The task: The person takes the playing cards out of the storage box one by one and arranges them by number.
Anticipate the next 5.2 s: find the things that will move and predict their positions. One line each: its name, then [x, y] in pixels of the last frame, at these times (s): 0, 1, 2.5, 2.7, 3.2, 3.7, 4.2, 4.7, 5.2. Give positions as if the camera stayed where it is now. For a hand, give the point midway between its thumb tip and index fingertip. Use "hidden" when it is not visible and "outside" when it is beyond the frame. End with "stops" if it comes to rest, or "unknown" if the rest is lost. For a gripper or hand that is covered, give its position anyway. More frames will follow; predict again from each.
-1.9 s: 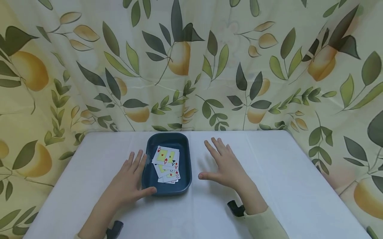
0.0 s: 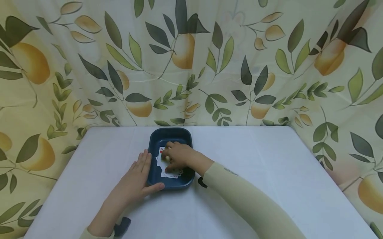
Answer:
ace of hearts card: [166, 154] [176, 147] [203, 133] [203, 134] [202, 135] stops
right hand: [170, 164] [178, 147] [205, 133] [205, 133] [205, 135] [203, 136] [204, 136] [203, 135] [191, 135]

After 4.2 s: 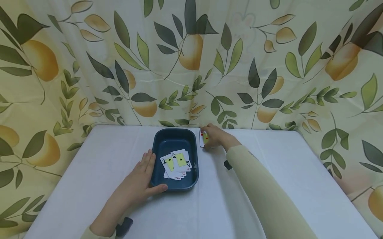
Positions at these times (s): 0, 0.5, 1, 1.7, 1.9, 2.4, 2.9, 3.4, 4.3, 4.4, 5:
ace of clubs card: [181, 160] [181, 160] [181, 160] [181, 160] [181, 160] [179, 161] [177, 162] [176, 158] [191, 144] [194, 144] [207, 139]
right hand: [209, 138] [208, 137] [196, 136] [184, 158] [183, 161] [181, 161] [178, 162] [178, 157] [193, 144] [195, 143] [208, 138]

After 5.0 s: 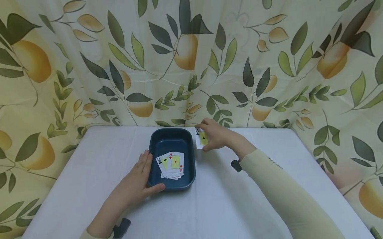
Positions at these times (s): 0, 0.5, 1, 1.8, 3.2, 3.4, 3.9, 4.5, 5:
ace of clubs card: [203, 138] [212, 135] [220, 137] [225, 138] hidden [225, 140] stops
right hand: [205, 137] [214, 135] [222, 136] [229, 137] [214, 142] [205, 144] [186, 156] [177, 164] [177, 166]

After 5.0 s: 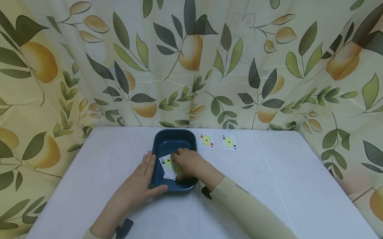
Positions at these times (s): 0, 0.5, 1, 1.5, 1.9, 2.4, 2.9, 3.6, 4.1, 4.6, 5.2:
ace of diamonds card: [177, 165] [177, 167] [178, 168] [186, 155] [195, 152] [207, 150] [218, 146] [230, 143] [239, 142] [245, 140] [248, 142]
right hand: [180, 167] [179, 169] [179, 167] [186, 156] [196, 151] [208, 150] [220, 146] [232, 143] [241, 142] [247, 140] [251, 142]

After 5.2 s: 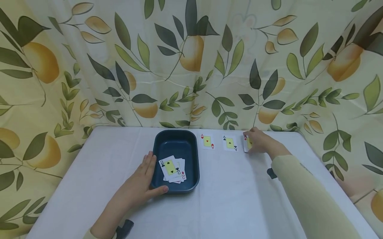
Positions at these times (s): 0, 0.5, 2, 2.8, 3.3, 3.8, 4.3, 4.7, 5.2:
two of spades card: [170, 167] [170, 167] [170, 167] [170, 168] [170, 171] [169, 171] [172, 162] [185, 156] [207, 154]
right hand: [252, 143] [253, 143] [183, 162] [175, 170] [174, 171] [172, 170] [174, 161] [188, 154] [210, 151]

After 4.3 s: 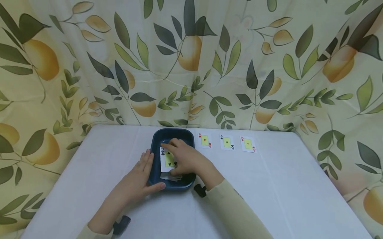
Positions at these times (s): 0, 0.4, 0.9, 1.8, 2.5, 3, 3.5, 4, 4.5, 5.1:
two of spades card: [169, 159] [182, 153] [203, 152] [210, 159] [208, 161] stops
right hand: [172, 159] [185, 152] [207, 149] [213, 158] [210, 160] [210, 162] [210, 160] [199, 155] [183, 162] [174, 168]

